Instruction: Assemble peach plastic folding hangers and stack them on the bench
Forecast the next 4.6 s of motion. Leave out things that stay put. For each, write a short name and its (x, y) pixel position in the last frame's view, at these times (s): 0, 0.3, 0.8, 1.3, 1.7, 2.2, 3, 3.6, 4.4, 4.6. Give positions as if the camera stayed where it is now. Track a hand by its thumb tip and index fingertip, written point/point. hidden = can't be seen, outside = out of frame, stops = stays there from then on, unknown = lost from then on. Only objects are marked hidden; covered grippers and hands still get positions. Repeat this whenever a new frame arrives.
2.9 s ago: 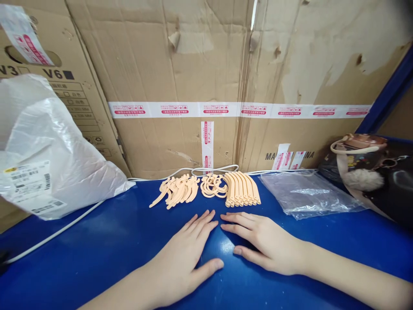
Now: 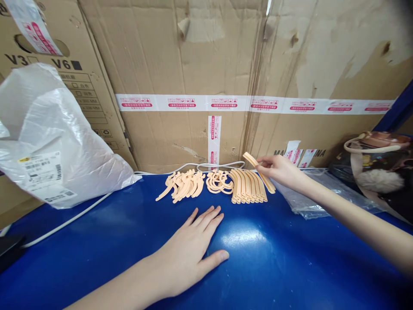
long peach hanger arm: (258, 173) (237, 225) (236, 248) (233, 248) (233, 254) (234, 255) (230, 259) (230, 259) (232, 266) (236, 271)
long peach hanger arm: (261, 171) (238, 219) (237, 241) (234, 241) (235, 245) (231, 246) (229, 250) (228, 250) (229, 256) (232, 259)
peach hanger hook: hidden hidden hidden hidden hidden hidden hidden hidden (222, 182) (233, 220)
left hand: (231, 254)/(227, 216) (232, 235)/(227, 205) (219, 248)/(219, 247) (212, 249)/(215, 245) (215, 257)/(216, 254) (217, 260)/(211, 252) (214, 261)/(212, 257) (213, 264)/(211, 260) (212, 270)/(214, 262) (214, 277)/(215, 267)
right hand: (257, 167)/(253, 167) (244, 229)/(234, 226) (246, 257)/(234, 243) (244, 254)/(243, 247) (244, 264)/(251, 254) (251, 269)/(256, 259) (251, 278)/(260, 258) (242, 192)/(244, 195) (227, 184)/(228, 186) (240, 232)/(243, 235)

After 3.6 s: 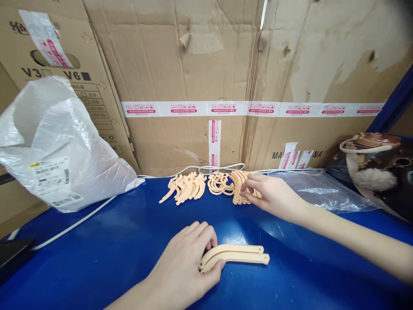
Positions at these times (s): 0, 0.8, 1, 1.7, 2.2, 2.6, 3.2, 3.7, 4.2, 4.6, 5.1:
long peach hanger arm: (232, 257) (235, 263) (238, 267) (240, 271) stops
long peach hanger arm: (230, 248) (232, 254) (234, 257) (235, 261) stops
peach hanger hook: hidden (223, 183) (234, 218) (245, 236) stops
short peach hanger end piece: hidden hidden hidden hidden hidden hidden hidden (189, 192) (211, 225) stops
short peach hanger end piece: hidden hidden hidden hidden hidden hidden hidden (191, 189) (214, 220) (213, 222) (217, 220)
left hand: (216, 261)/(215, 257) (215, 267)/(217, 259) (218, 273)/(218, 264) (220, 279)/(220, 265) (223, 280)/(219, 267) (205, 210)/(198, 214) (192, 188)/(185, 194) (192, 184)/(186, 189) (206, 225)/(203, 232) (203, 228)/(200, 236) (207, 231)/(205, 240)
right hand: (243, 192)/(244, 195) (227, 185)/(229, 187) (241, 229)/(244, 232) (254, 244)/(259, 250) (253, 243)/(259, 248) (257, 239)/(257, 240) (258, 236)/(258, 242) (260, 236)/(258, 242) (232, 216)/(225, 210) (219, 221)/(216, 220) (222, 216)/(225, 220)

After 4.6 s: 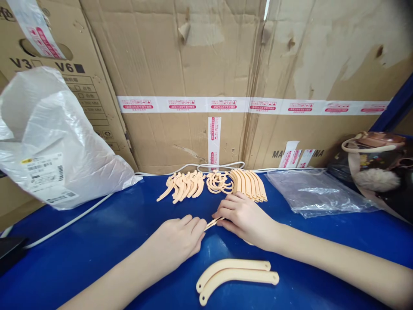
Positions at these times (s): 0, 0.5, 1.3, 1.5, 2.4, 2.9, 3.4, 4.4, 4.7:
peach hanger hook: (244, 237) (244, 237) (244, 237) (244, 237) (244, 237) (244, 237) (244, 237) (238, 204) (238, 203)
short peach hanger end piece: (208, 226) (208, 226) (204, 225) (203, 225) (203, 224) stops
short peach hanger end piece: (211, 222) (215, 220) (216, 219) (215, 218) (214, 214) stops
left hand: (200, 228)/(198, 236) (204, 231)/(202, 240) (200, 227)/(209, 216) (201, 228)/(210, 214) (199, 228)/(208, 225) (200, 228)/(208, 220) (204, 234)/(214, 223) (202, 233)/(214, 232) (214, 263)/(218, 268)
right hand: (217, 221)/(214, 220) (220, 215)/(223, 220) (221, 222)/(222, 224) (219, 225)/(221, 224) (223, 215)/(222, 222) (223, 217)/(221, 219) (242, 211)/(241, 218) (235, 216)/(238, 222) (235, 216)/(239, 221)

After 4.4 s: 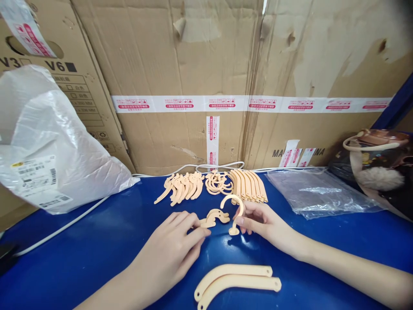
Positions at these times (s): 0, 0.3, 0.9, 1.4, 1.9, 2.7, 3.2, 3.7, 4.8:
long peach hanger arm: (237, 282) (237, 282) (242, 279) (252, 284) (205, 261) (197, 240) (201, 237) stops
left hand: (200, 238)/(213, 236) (213, 270)/(217, 276) (217, 280)/(214, 281) (223, 278)/(213, 273) (190, 208)/(197, 211) (227, 240)/(221, 247) (225, 241)/(225, 248) (226, 242)/(227, 246) (225, 246)/(234, 229)
right hand: (234, 220)/(238, 225) (235, 220)/(239, 225) (234, 221)/(239, 225) (235, 219)/(240, 226) (236, 222)/(241, 229) (238, 216)/(239, 215) (239, 222)/(232, 204) (240, 223)/(234, 207) (238, 224)/(232, 198)

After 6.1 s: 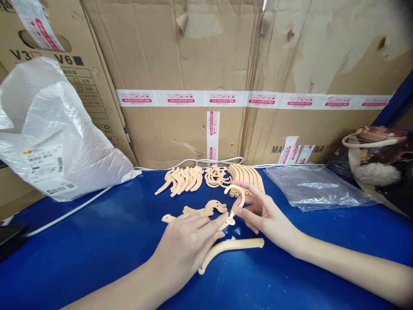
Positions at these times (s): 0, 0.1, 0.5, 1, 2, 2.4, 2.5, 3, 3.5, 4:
long peach hanger arm: (195, 225) (195, 225) (195, 225) (188, 227) (190, 242) (191, 251) (191, 250) (189, 253) (186, 261) (185, 265)
long peach hanger arm: (230, 245) (230, 245) (230, 245) (230, 245) (253, 222) (241, 226) (241, 226) (245, 223) (246, 232) (246, 234)
peach hanger hook: (239, 198) (240, 198) (241, 200) (238, 201) (212, 193) (215, 193) (215, 193) (213, 194) (219, 203) (217, 201)
left hand: (221, 232)/(229, 215) (222, 232)/(229, 216) (223, 232)/(230, 217) (223, 222)/(220, 231) (218, 205)/(221, 212) (221, 210)/(222, 212) (221, 210)/(222, 212) (220, 210)/(220, 213) (223, 217)/(223, 219) (222, 219)/(217, 226)
right hand: (233, 207)/(231, 185) (233, 207)/(231, 185) (233, 208)/(232, 187) (230, 216)/(228, 187) (251, 213)/(241, 230) (232, 218)/(238, 230) (231, 220)/(237, 232) (233, 219)/(237, 231) (230, 234)/(226, 234) (230, 238)/(233, 241)

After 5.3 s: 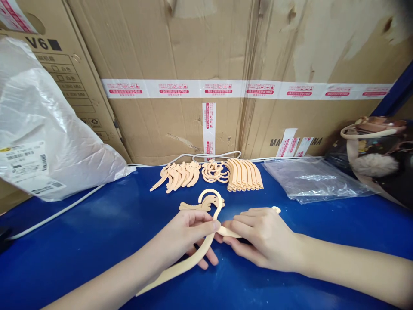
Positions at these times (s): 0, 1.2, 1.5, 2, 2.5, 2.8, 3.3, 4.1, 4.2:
long peach hanger arm: (182, 266) (180, 249) (181, 248) (218, 246) (228, 215) (235, 224) (232, 224) (234, 235) (235, 237)
long peach hanger arm: (248, 229) (230, 202) (230, 202) (228, 193) (229, 185) (237, 195) (235, 204) (247, 185) (246, 184)
peach hanger hook: (217, 199) (217, 199) (217, 199) (220, 198) (228, 197) (237, 205) (238, 198) (241, 187) (240, 188)
short peach hanger end piece: (194, 208) (194, 208) (194, 208) (194, 208) (193, 209) (173, 217) (184, 212) (194, 213) (195, 212)
short peach hanger end piece: (207, 201) (207, 201) (207, 201) (207, 201) (207, 203) (187, 210) (187, 204) hidden hidden
left hand: (227, 223)/(220, 234) (224, 228)/(218, 240) (224, 228)/(220, 240) (224, 249)/(221, 250) (224, 246)/(216, 198) (197, 240)/(198, 204) (170, 219)/(193, 202) (201, 214)/(204, 214) (200, 215)/(203, 216)
right hand: (228, 239)/(228, 239) (227, 226)/(226, 223) (228, 226)/(227, 223) (233, 209)/(228, 213) (248, 203)/(230, 196) (254, 208)/(239, 207) (228, 226)/(228, 223) (227, 242)/(228, 238) (229, 247)/(232, 242)

